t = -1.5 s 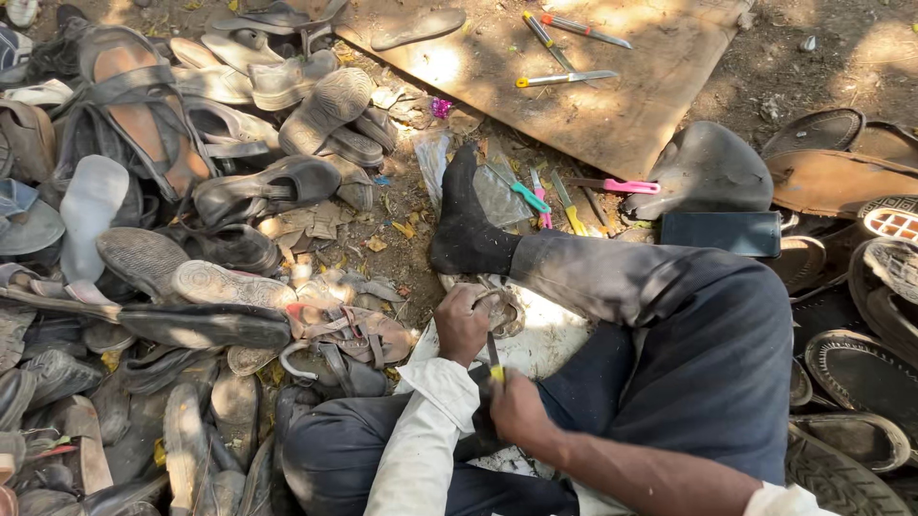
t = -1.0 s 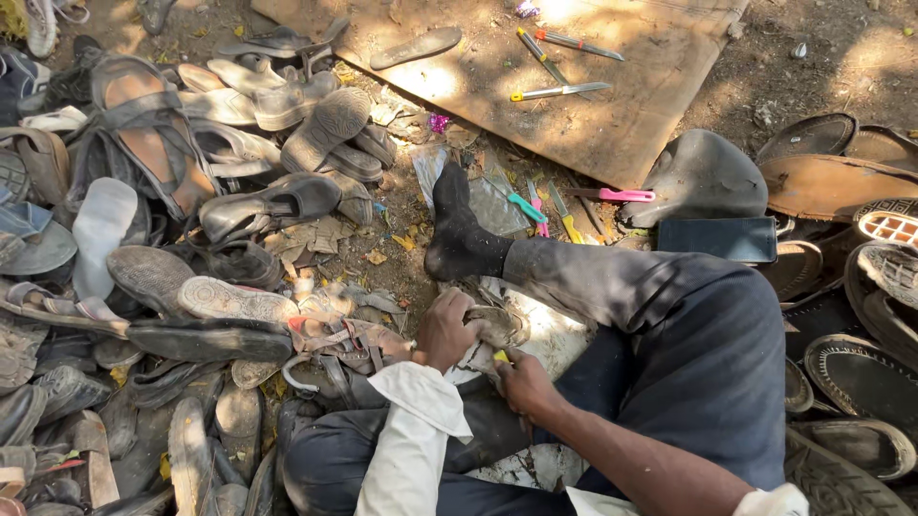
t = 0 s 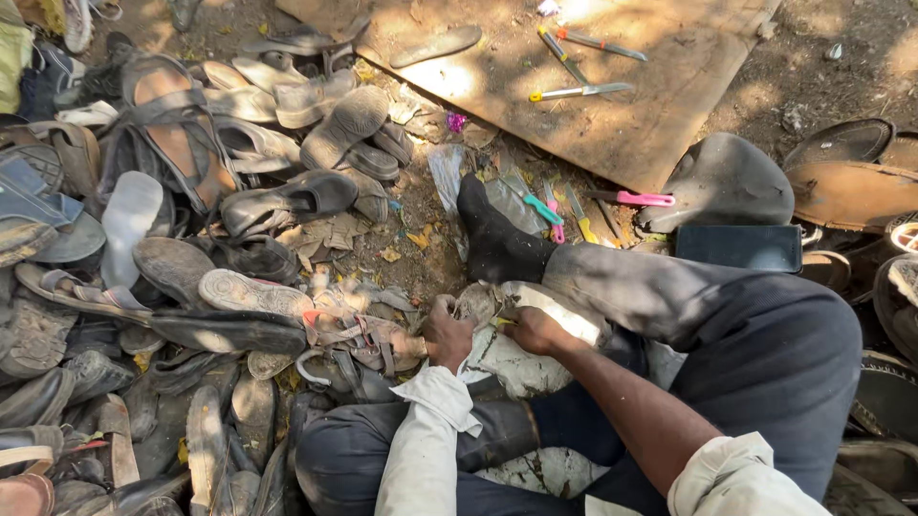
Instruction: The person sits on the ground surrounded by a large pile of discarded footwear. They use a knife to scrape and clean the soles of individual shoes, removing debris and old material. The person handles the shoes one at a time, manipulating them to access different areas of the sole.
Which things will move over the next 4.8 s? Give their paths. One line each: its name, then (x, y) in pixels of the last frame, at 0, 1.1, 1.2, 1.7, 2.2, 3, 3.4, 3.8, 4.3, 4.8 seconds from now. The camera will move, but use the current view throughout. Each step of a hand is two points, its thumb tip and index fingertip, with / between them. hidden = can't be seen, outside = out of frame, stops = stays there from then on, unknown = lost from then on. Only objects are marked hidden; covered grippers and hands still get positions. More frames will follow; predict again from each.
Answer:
yellow-handled knife: (499, 322) (489, 343) (493, 347) (466, 350) (461, 371) (443, 385) (467, 367) (485, 347) (500, 336) (490, 344)
small worn beige shoe: (478, 305) (471, 305) (465, 317) (441, 305) (424, 313) (381, 321) (424, 299) (451, 296) (471, 291) (460, 291)
left hand: (477, 314)/(454, 304) (476, 314)/(459, 304) (474, 329)/(464, 317) (446, 312)/(441, 307) (435, 320)/(431, 314) (393, 319)/(376, 313) (424, 347)/(415, 330) (468, 346)/(453, 339) (494, 334)/(479, 334) (485, 324)/(477, 328)
right hand: (499, 329)/(497, 318) (489, 352)/(490, 346) (489, 351)/(488, 350) (462, 352)/(466, 352) (458, 371)/(462, 373) (443, 388)/(446, 379) (467, 377)/(467, 379) (485, 354)/(487, 355) (496, 343)/(497, 350) (490, 352)/(497, 360)

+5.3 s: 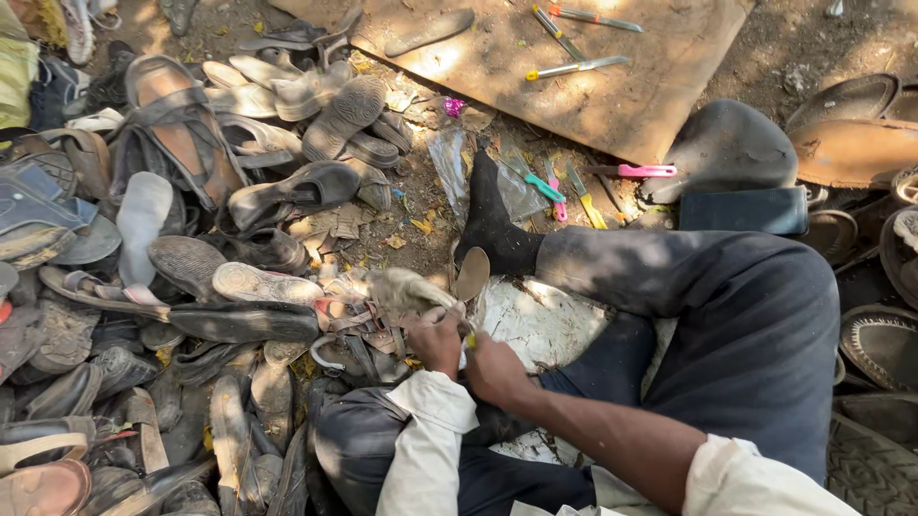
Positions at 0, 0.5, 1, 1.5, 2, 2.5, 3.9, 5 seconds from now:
yellow-handled knife: (470, 338) (447, 395) (554, 336) (541, 297) (529, 306) (512, 315) (524, 337) (543, 343)
small worn beige shoe: (427, 295) (321, 347) (434, 309) (474, 303) (466, 288) (492, 328) hidden hidden
left hand: (459, 308)/(451, 313) (381, 330)/(386, 337) (441, 333)/(439, 338) (409, 185)/(391, 196) (449, 307)/(447, 319) (512, 345)/(474, 342) (254, 300)/(218, 285) (330, 363)/(315, 359)
right hand: (473, 355)/(481, 353) (451, 401)/(458, 392) (552, 345)/(553, 354) (543, 313)/(546, 328) (531, 322)/(532, 331) (512, 332)/(519, 327) (524, 356)/(526, 353) (547, 362)/(549, 357)

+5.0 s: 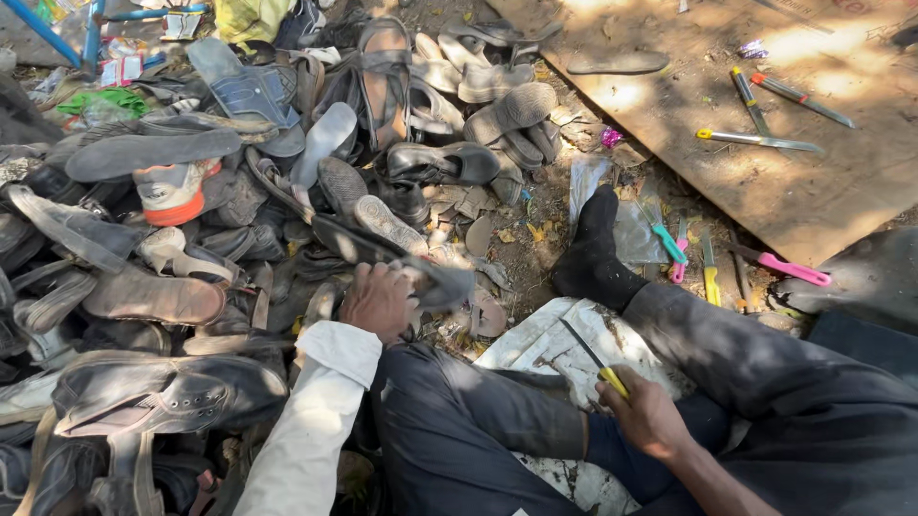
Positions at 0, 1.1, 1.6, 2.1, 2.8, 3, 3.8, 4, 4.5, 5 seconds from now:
yellow-handled knife: (601, 368) (549, 315) (553, 326) (548, 337) (535, 363) (540, 351) (550, 362) (543, 363) (588, 355) (582, 341)
small grey strapped sandal: (427, 284) (514, 289) (515, 287) (520, 294) (522, 299) (533, 292) (558, 311) (552, 313) (577, 318) (576, 300)
left hand: (415, 304)/(405, 296) (526, 309)/(522, 306) (532, 315)/(522, 308) (526, 308)/(520, 305) (533, 307)/(530, 305) (544, 306)/(544, 307) (549, 300)/(556, 303) (549, 299)/(556, 296) (577, 338)/(573, 333) (569, 314)/(570, 308)
right hand: (597, 386)/(601, 383) (554, 321)/(564, 327) (558, 329)/(566, 350) (548, 337)/(547, 358) (533, 357)/(536, 370) (540, 359)/(538, 379) (540, 372)/(533, 384) (538, 363)/(529, 376) (582, 357)/(576, 369) (576, 343)/(578, 361)

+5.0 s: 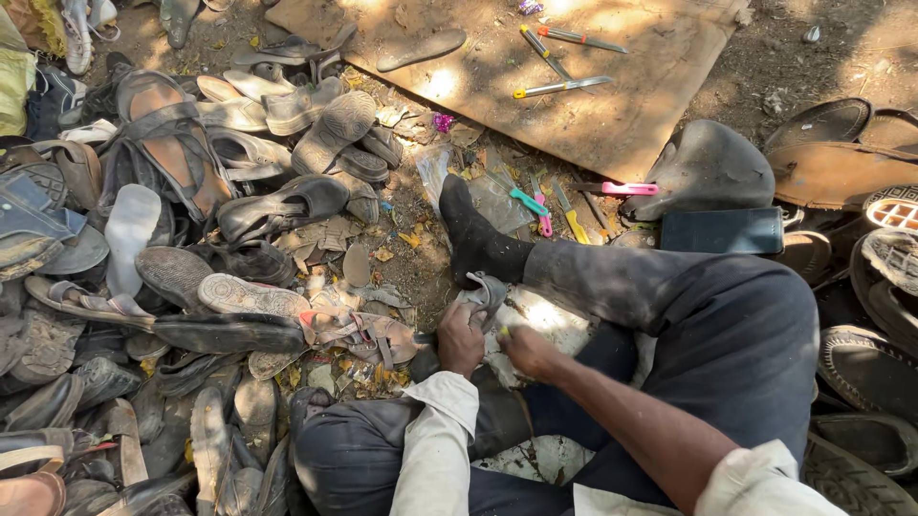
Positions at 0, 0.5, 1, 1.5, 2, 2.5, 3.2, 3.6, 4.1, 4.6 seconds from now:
yellow-handled knife: (503, 333) (498, 337) (485, 347) (480, 378) (481, 356) (482, 351) (497, 358) (498, 387) (487, 404) (502, 350)
small grey strapped sandal: (480, 298) (476, 286) (452, 290) (432, 296) (450, 323) (450, 323) (449, 311) (451, 320) (451, 322) (442, 333)
left hand: (480, 315)/(479, 308) (473, 307)/(467, 303) (459, 303)/(456, 300) (445, 301)/(439, 300) (460, 364)/(442, 335) (467, 360)/(450, 346) (477, 331)/(464, 325) (473, 328)/(471, 328) (453, 318)/(453, 311) (451, 330)/(441, 331)
right hand: (499, 337)/(508, 352) (492, 341)/(499, 359) (481, 350)/(489, 370) (477, 386)/(487, 404) (480, 356)/(489, 366) (481, 351)/(489, 359) (495, 360)/(506, 374) (493, 390)/(500, 404) (481, 408)/(484, 429) (502, 362)/(501, 350)

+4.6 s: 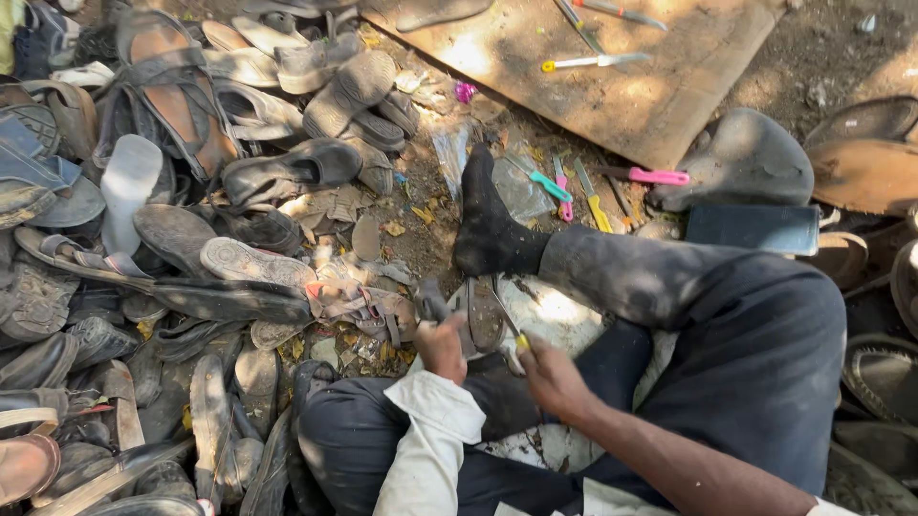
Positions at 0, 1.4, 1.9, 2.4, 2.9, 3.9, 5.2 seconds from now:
yellow-handled knife: (516, 335) (491, 348) (534, 329) (534, 327) (530, 321) (521, 338) hidden
small grey strapped sandal: (456, 314) (441, 359) (402, 353) (462, 305) (466, 308) (430, 285) hidden
left hand: (465, 312)/(455, 311) (474, 369)/(457, 375) (442, 344)/(417, 345) (507, 331)/(458, 313) (514, 341)/(469, 316) (420, 278)/(403, 251) (221, 421)/(183, 437)
right hand: (516, 347)/(515, 335) (524, 362)/(511, 360) (548, 332)/(537, 323) (560, 344)/(535, 318) (555, 336)/(535, 315) (536, 346)/(522, 333) (589, 288)/(590, 295)

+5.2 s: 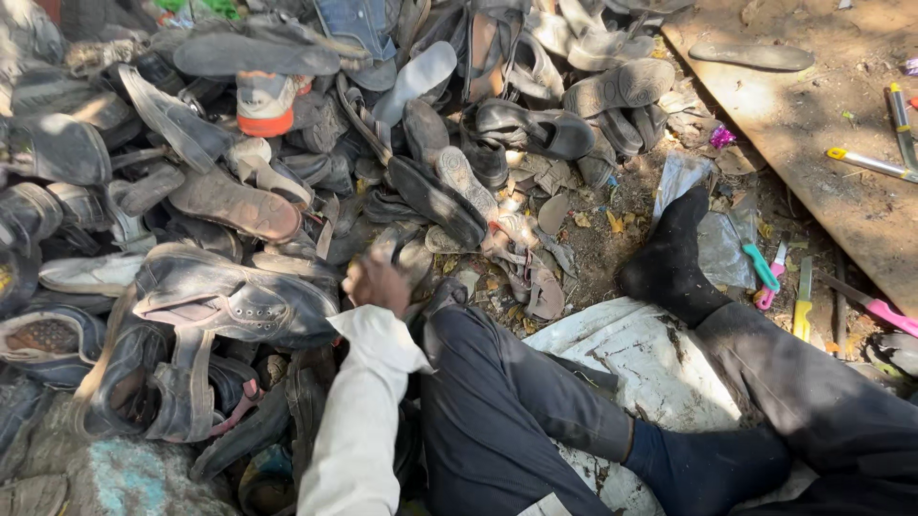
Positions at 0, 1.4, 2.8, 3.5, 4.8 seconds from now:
yellow-handled knife: hidden (713, 377) (612, 347) (619, 391) (645, 410)
dusty black sandal: hidden (605, 304) (617, 311) (625, 317) (676, 340)
left hand: (405, 270)/(379, 264) (574, 327)/(576, 315) (605, 341)/(599, 338) (617, 349)/(611, 344) (685, 362)/(685, 360)
right hand: (772, 383)/(767, 390) (710, 396)/(692, 411) (622, 372)/(625, 369) (618, 403)/(617, 413) (631, 412)/(623, 425)

